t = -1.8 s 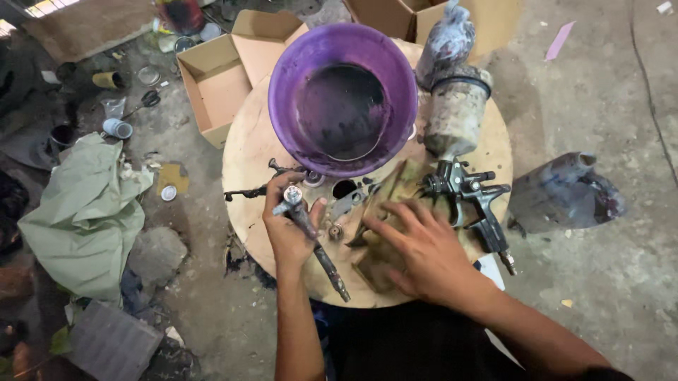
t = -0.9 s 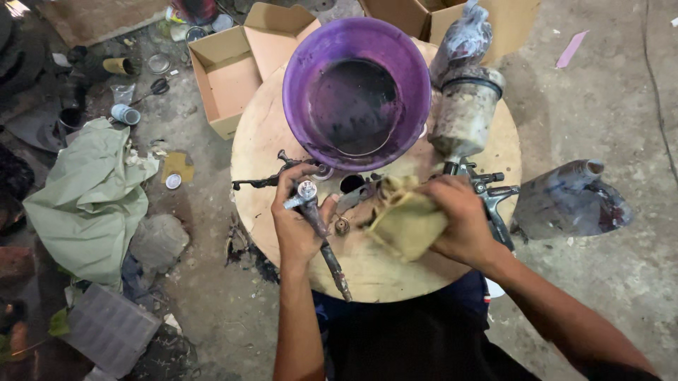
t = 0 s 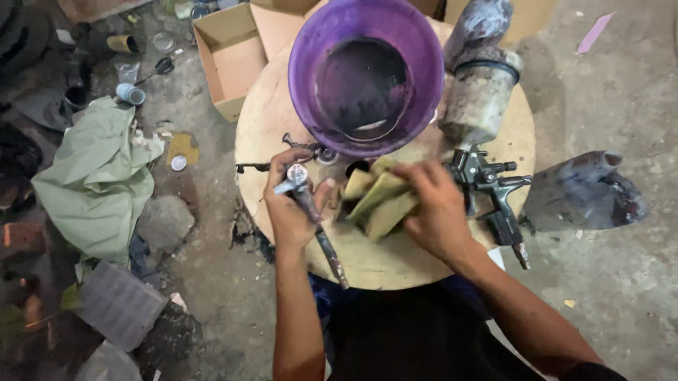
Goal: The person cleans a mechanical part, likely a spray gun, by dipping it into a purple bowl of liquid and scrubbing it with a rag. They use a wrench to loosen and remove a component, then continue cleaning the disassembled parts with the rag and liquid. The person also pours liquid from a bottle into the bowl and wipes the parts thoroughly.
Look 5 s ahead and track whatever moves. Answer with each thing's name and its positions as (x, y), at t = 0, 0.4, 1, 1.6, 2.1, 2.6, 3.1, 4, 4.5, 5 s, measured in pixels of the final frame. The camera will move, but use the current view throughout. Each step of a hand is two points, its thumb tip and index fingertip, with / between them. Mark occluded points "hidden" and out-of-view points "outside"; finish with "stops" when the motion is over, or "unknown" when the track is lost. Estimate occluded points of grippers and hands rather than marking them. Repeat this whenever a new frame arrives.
paint-stained silver spray gun body: (308, 206) (340, 213) (345, 244) (345, 221) (363, 232) (373, 236) (371, 230) (357, 239) stops
olive-yellow rag: (379, 199) (383, 211) (330, 186) (401, 223) stops
black spray gun with metal cup: (469, 161) (469, 161) (469, 161) (469, 161) (491, 159) (450, 178) stops
flat notched metal wrench: hidden hidden hidden hidden hidden (485, 168) (504, 164) (376, 180) (371, 197) (371, 197)
left hand: (331, 185)/(309, 160) (363, 190)/(345, 161) (371, 214)/(348, 181) (381, 200)/(357, 170) (396, 213)/(378, 181) (405, 214)/(389, 180) (402, 211)/(382, 178) (396, 223)/(378, 184) (389, 221)/(372, 184) (379, 206)/(362, 182)
right hand: (409, 215)/(395, 175) (405, 248)/(384, 191) (360, 260)/(347, 203) (506, 149)/(504, 133) (464, 201)/(487, 165) (487, 172)/(500, 160) (519, 185)/(533, 173) (411, 177)/(415, 184) (408, 191)/(410, 195) (402, 195)/(405, 202)

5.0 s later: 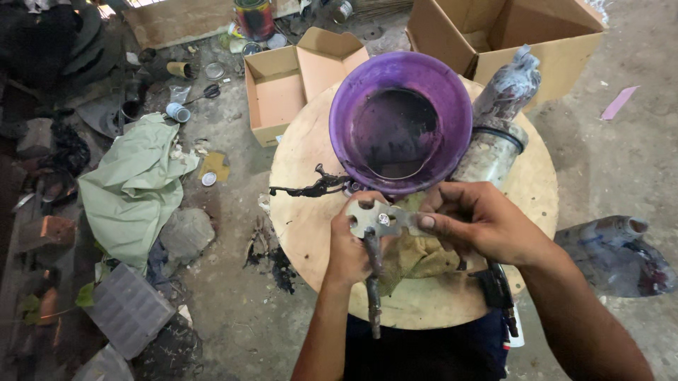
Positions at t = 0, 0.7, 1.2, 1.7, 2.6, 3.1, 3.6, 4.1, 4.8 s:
paint-stained silver spray gun body: (374, 257) (387, 254) (416, 284) (408, 272) (412, 288) (411, 294) (411, 291) (409, 278) (417, 274)
flat notched metal wrench: (394, 219) (408, 188) (416, 238) (414, 214) (420, 228) (416, 228) (417, 223) (422, 227) (424, 229)
left hand: (401, 229)/(386, 206) (395, 226)/(382, 203) (438, 259)/(430, 241) (427, 239)/(417, 212) (422, 261)/(422, 231) (431, 264)/(431, 230) (422, 264)/(420, 241) (429, 270)/(416, 237) (431, 253)/(418, 241)
right hand: (424, 220)/(426, 227) (452, 222)/(443, 220) (431, 215)/(452, 213) (431, 208)/(452, 206) (435, 223)/(444, 223) (427, 229)/(429, 227) (433, 223)/(432, 225) (444, 250)/(435, 236) (445, 252)/(439, 239)

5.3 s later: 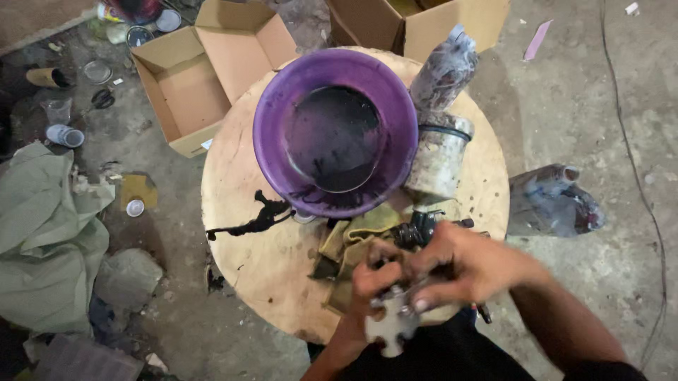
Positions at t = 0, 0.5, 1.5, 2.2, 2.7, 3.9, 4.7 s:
paint-stained silver spray gun body: (396, 298) (386, 300) (317, 258) (289, 266) (288, 273) (288, 273) (291, 279)
olive-yellow rag: (358, 249) (358, 249) (358, 249) (367, 290) (383, 310) (391, 315) (392, 296)
flat notched metal wrench: (399, 311) (502, 192) (467, 197) stops
left hand: (413, 292)/(406, 271) (400, 275)/(383, 275) (304, 242)/(290, 207) (258, 254)/(255, 220) (255, 257)/(256, 229) (276, 252)/(261, 238) (285, 260)/(265, 246)
right hand: (417, 301)/(422, 290) (501, 200)/(497, 200) (357, 263)/(338, 256) (392, 346)/(373, 304) (392, 295)/(381, 268) (392, 300)/(371, 276) (422, 244)/(416, 246)

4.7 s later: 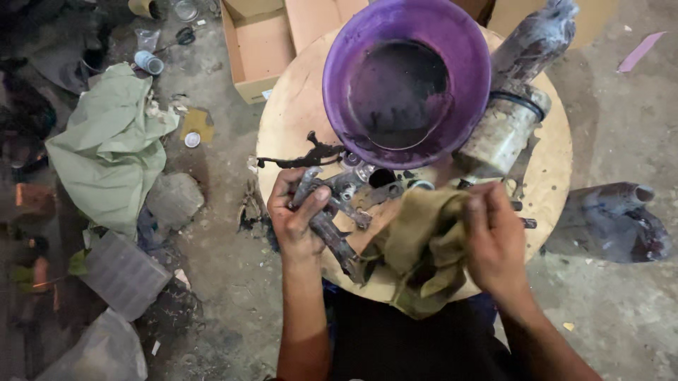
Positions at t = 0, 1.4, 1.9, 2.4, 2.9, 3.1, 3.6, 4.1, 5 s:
paint-stained silver spray gun body: (326, 210) (370, 232) (360, 217) (341, 220) (318, 214) (306, 208) (316, 210) (312, 209) (345, 208)
olive-yellow rag: (422, 246) (418, 264) (416, 264) (421, 259) (413, 265) (420, 261) (425, 260) (426, 257) (416, 261)
left hand: (325, 190)/(307, 175) (381, 221)/(361, 218) (371, 213)/(348, 206) (336, 207)/(318, 199) (310, 197)/(296, 190) (293, 196)/(280, 187) (303, 199)/(291, 190) (303, 198)/(289, 190) (347, 196)/(333, 184)
right hand: (463, 200)/(456, 202) (409, 179)/(408, 180) (418, 191)/(412, 182) (421, 208)/(416, 171) (396, 221)/(385, 196) (411, 271)/(408, 249) (375, 235)/(367, 217) (357, 247)/(349, 219) (395, 195)/(391, 162)

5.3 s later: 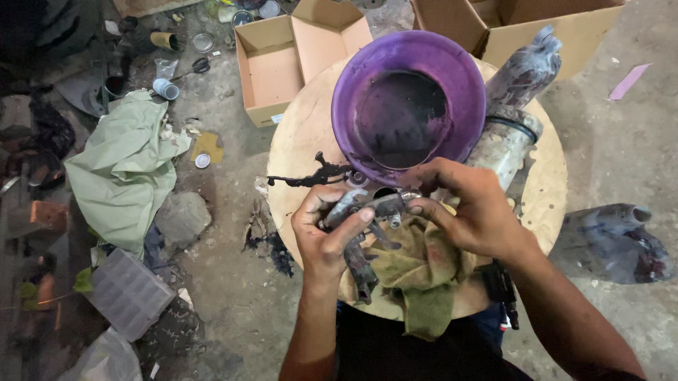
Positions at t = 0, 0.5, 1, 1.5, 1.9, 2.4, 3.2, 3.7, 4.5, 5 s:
paint-stained silver spray gun body: (358, 220) (363, 214) (362, 215) (365, 211) (358, 203) (368, 204) (370, 202) (368, 192) (373, 204) (367, 189)
left hand: (367, 209)/(352, 200) (370, 203)/(354, 194) (372, 205)/(358, 196) (373, 199)/(359, 189) (357, 187)/(347, 177) (376, 185)/(368, 174) (375, 183)/(365, 169) (378, 186)/(362, 169) (381, 197)/(367, 185) (372, 166)/(362, 155)
right hand: (412, 204)/(410, 179) (414, 202)/(408, 182) (422, 204)/(416, 170) (420, 207)/(413, 181) (420, 197)/(410, 168) (426, 190)/(416, 163) (425, 175)/(434, 176) (430, 146)/(442, 193) (428, 156)/(427, 171) (495, 112)/(422, 90)

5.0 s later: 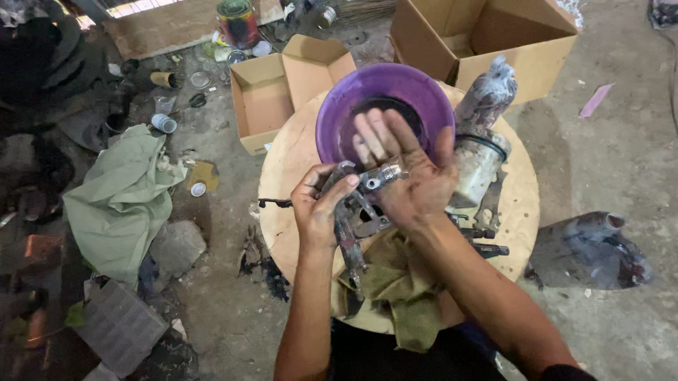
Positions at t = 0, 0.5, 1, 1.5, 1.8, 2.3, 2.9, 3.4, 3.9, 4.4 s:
paint-stained silver spray gun body: (351, 201) (350, 202) (341, 198) (344, 200) (343, 202) (351, 206) (351, 209) (367, 213) (355, 214) (361, 220)
left hand: (354, 180)/(345, 171) (352, 180)/(344, 173) (343, 176)/(336, 169) (345, 178)/(336, 171) (345, 178)/(336, 172) (354, 183)/(345, 177) (351, 185)/(339, 180) (363, 192)/(354, 182) (357, 193)/(343, 186) (361, 197)/(346, 192)
right hand: (456, 128)/(392, 112) (448, 126)/(379, 116) (404, 205)/(395, 152) (402, 215)/(380, 165) (409, 207)/(386, 160) (468, 114)/(381, 120) (380, 172)/(381, 174) (397, 183)/(408, 174) (394, 175)/(403, 189) (403, 179)/(405, 203)

